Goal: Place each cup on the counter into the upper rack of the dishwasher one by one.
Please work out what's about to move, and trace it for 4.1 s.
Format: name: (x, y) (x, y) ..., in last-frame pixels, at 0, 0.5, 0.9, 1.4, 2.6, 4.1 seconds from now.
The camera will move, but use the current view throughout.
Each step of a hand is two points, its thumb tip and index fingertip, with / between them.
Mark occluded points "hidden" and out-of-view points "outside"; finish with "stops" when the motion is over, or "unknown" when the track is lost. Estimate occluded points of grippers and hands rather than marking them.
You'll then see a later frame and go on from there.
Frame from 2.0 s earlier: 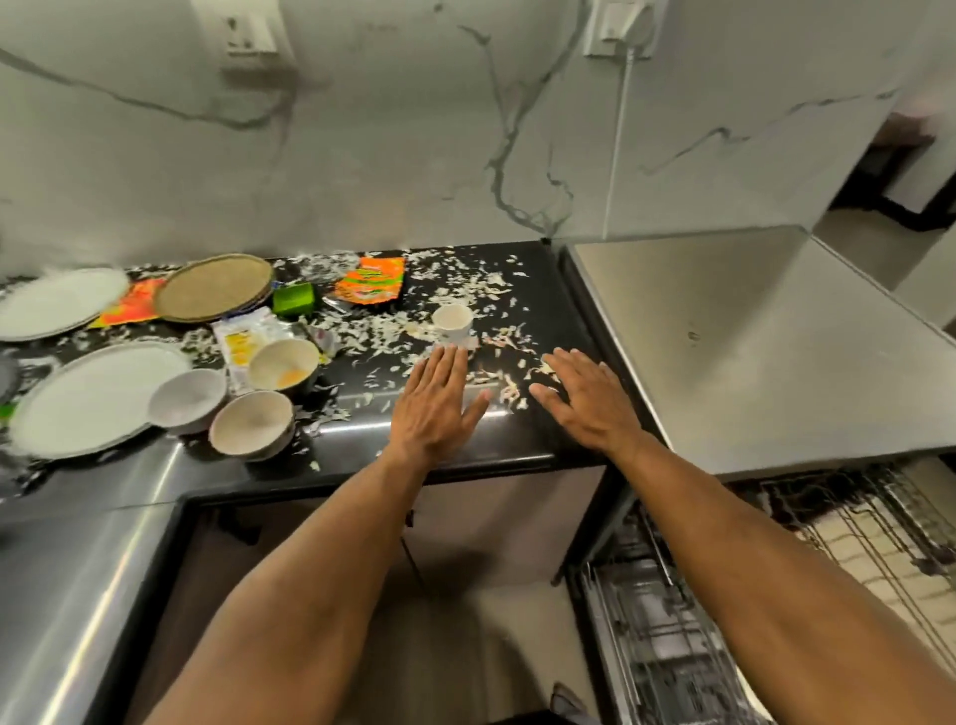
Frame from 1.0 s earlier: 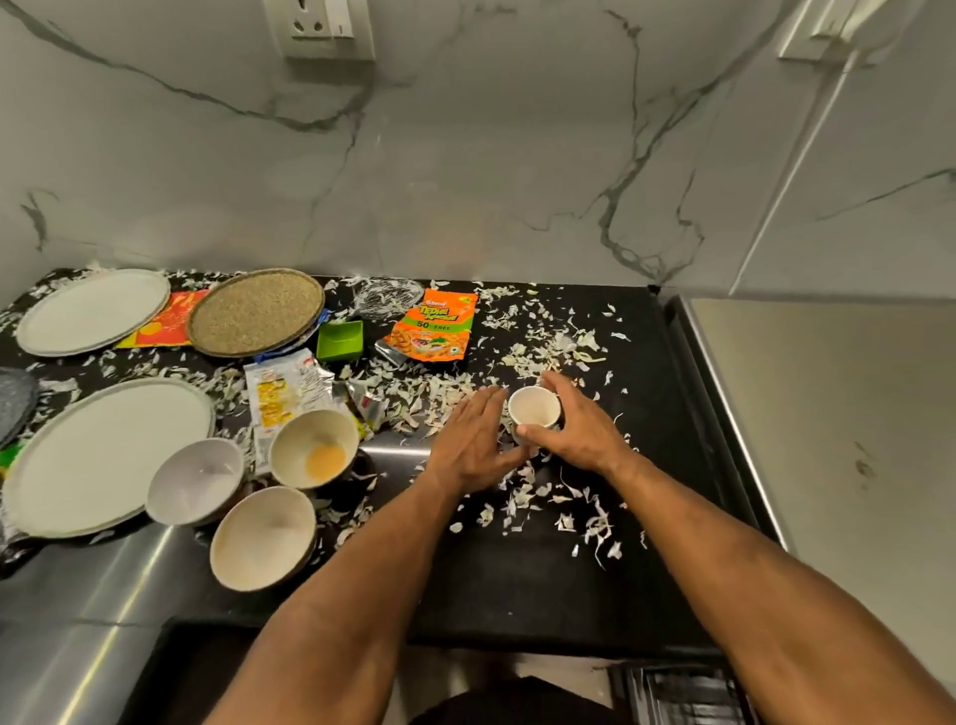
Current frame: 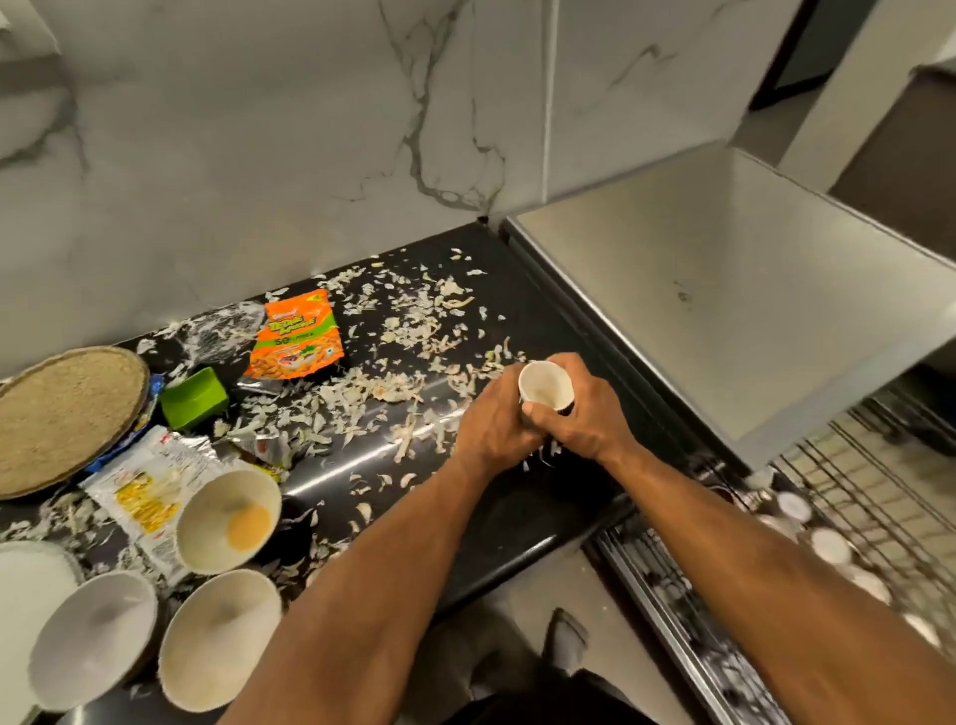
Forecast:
small white teacup with blue flowers: (545, 387) (805, 457) outside outside outside outside
left hand: (548, 418)/(534, 375) (773, 491)/(768, 429) (951, 573)/(927, 498) outside outside outside
right hand: (524, 402)/(543, 362) (778, 466)/(797, 424) outside outside outside (934, 617)/(940, 614)

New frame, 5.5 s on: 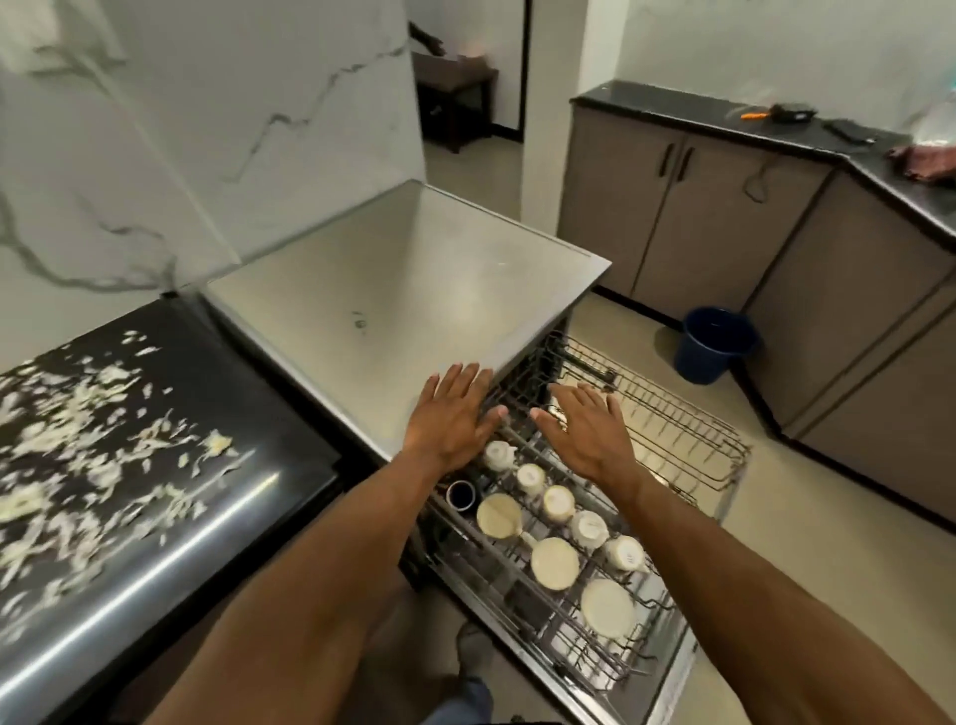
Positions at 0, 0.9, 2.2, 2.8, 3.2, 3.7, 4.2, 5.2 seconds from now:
cream bowl with gold-ringed base: hidden outside outside outside outside (210, 638) (498, 564) (632, 456)
left hand: (499, 403)/(487, 363) (80, 544)/(40, 505) outside outside outside (175, 580)/(215, 599) (461, 493)/(474, 517) (618, 423)/(616, 445)
right hand: (537, 408)/(550, 382) (136, 522)/(157, 474) outside outside outside (232, 541)/(248, 578) (494, 482)/(493, 512) (644, 431)/(636, 449)

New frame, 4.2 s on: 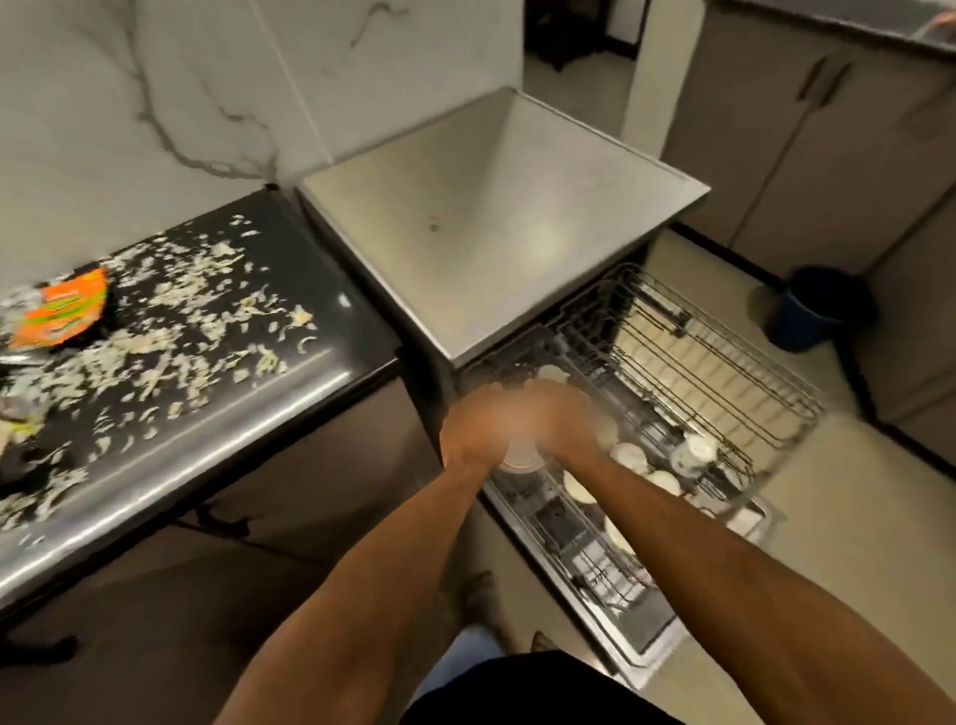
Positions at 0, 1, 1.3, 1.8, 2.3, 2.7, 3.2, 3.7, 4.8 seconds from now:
cream bowl with gold-ringed base: (521, 445) (676, 382) (709, 400) (737, 402) (733, 408) (721, 412) (716, 414) (720, 408) (738, 379)
left hand: (496, 384)/(507, 411) (668, 351)/(663, 373) (698, 368)/(695, 387) (735, 377)/(729, 390) (738, 403)/(729, 386) (728, 405)/(721, 388) (722, 408)/(713, 392) (703, 408)/(705, 390) (627, 189)/(614, 141)
right hand: (529, 381)/(525, 409) (695, 360)/(683, 379) (711, 389)/(719, 388) (730, 406)/(750, 396) (736, 412)/(741, 411) (727, 416)/(735, 415) (727, 414)/(743, 408) (722, 414)/(744, 405) (686, 192)/(707, 159)

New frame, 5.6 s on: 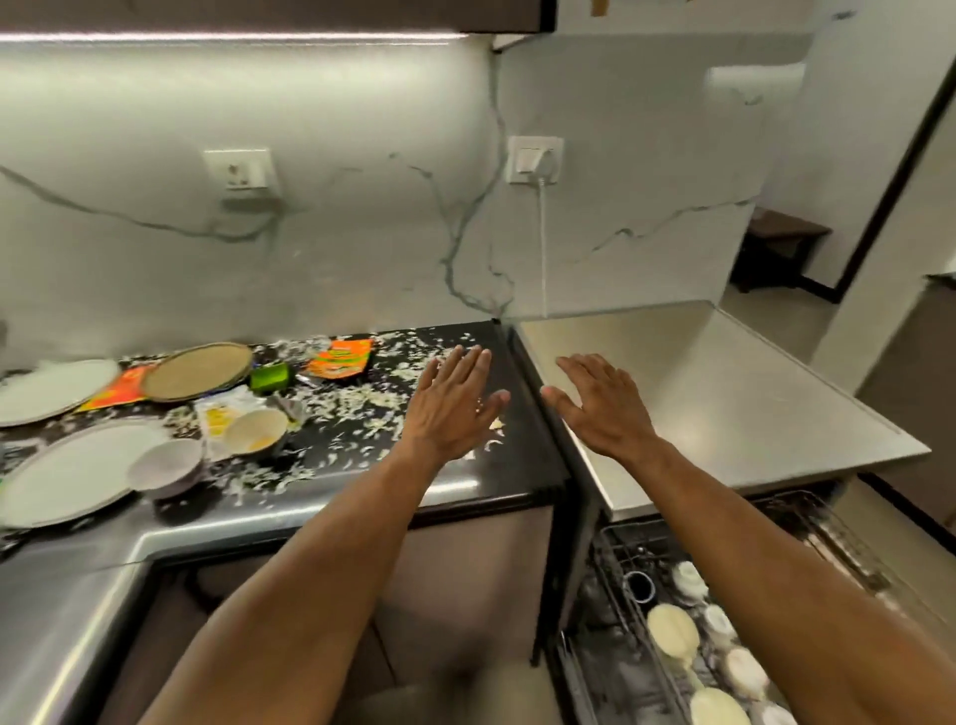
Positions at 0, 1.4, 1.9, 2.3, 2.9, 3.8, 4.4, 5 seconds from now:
white bowl with red flowers: (166, 468) (166, 468) (164, 455) (158, 437) (219, 446) (519, 508) (727, 569) (828, 600)
left hand: (504, 388)/(485, 345) (176, 477)/(143, 450) (152, 467)/(151, 474) (130, 415)/(136, 437) (190, 413)/(214, 434) (505, 458)/(514, 485) (725, 512)/(725, 540) (838, 551)/(830, 577)
right hand: (548, 385)/(561, 357) (199, 472)/(185, 444) (181, 463)/(191, 457) (157, 421)/(174, 427) (221, 405)/(228, 433) (542, 465)/(527, 490) (768, 537)/(741, 571) (881, 584)/(859, 606)

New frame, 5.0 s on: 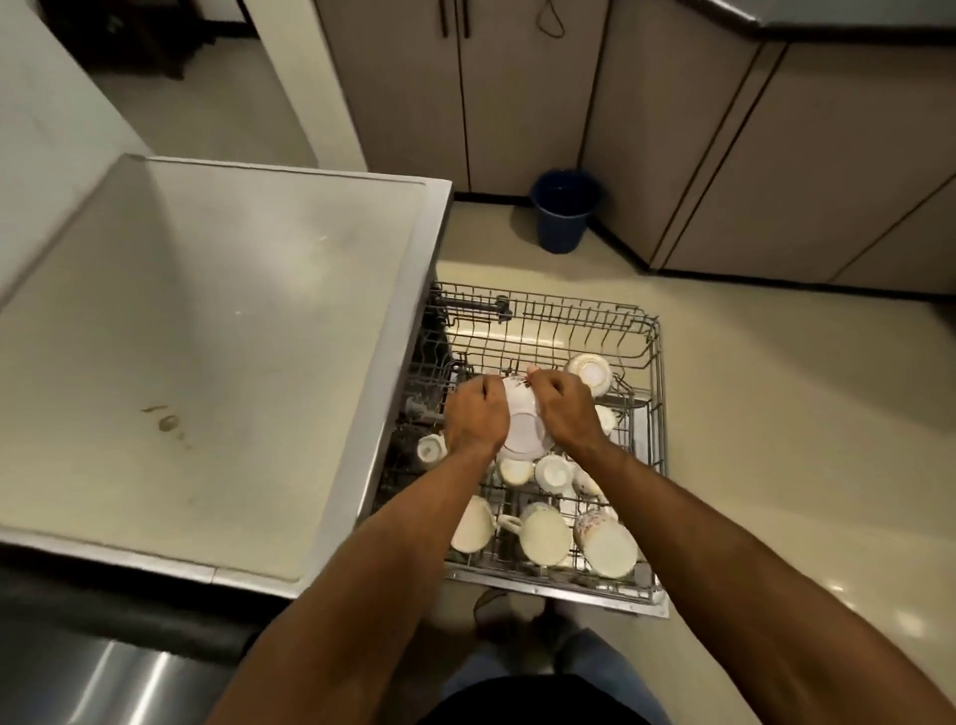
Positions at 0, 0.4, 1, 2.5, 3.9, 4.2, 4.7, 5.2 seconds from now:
white bowl with red flowers: (520, 419) (540, 402) (530, 363) (532, 364) (534, 387) stops
left hand: (490, 372)/(504, 398) (512, 365)/(521, 389) (502, 337)/(508, 354) (523, 361)/(514, 346) (389, 370)/(339, 309) (236, 543)/(143, 492) outside unknown
right hand: (531, 368)/(538, 406) (546, 364)/(557, 392) (525, 361)/(531, 339) (536, 361)/(540, 341) (442, 348)/(438, 280) (304, 496)/(291, 401) outside outside

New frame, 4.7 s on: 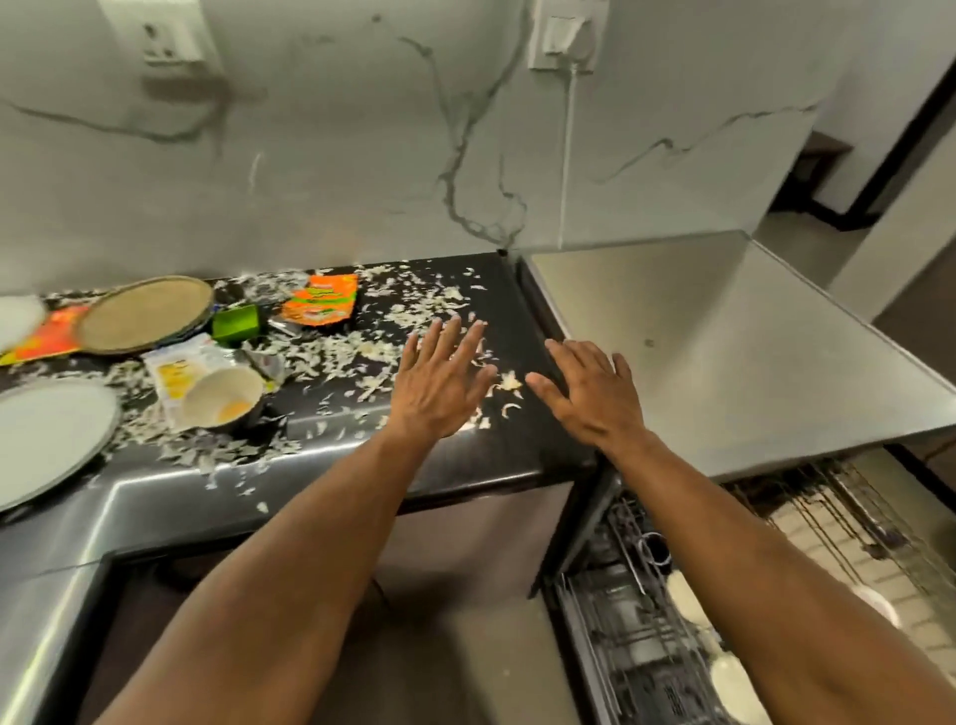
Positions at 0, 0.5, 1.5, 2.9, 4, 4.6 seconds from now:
dark patterned bowl with yellow-stained cream interior: (223, 399) (223, 399) (248, 403) (544, 451) (907, 590) (847, 578)
left hand: (492, 364)/(477, 317) (279, 379)/(252, 340) (239, 399)/(221, 419) (526, 398)/(530, 441) (936, 528)/(915, 559) (857, 530)/(851, 549)
right hand: (534, 374)/(550, 340) (315, 367)/(338, 335) (255, 390)/(271, 388) (586, 412)/(566, 440) outside/(946, 592) (887, 558)/(886, 567)

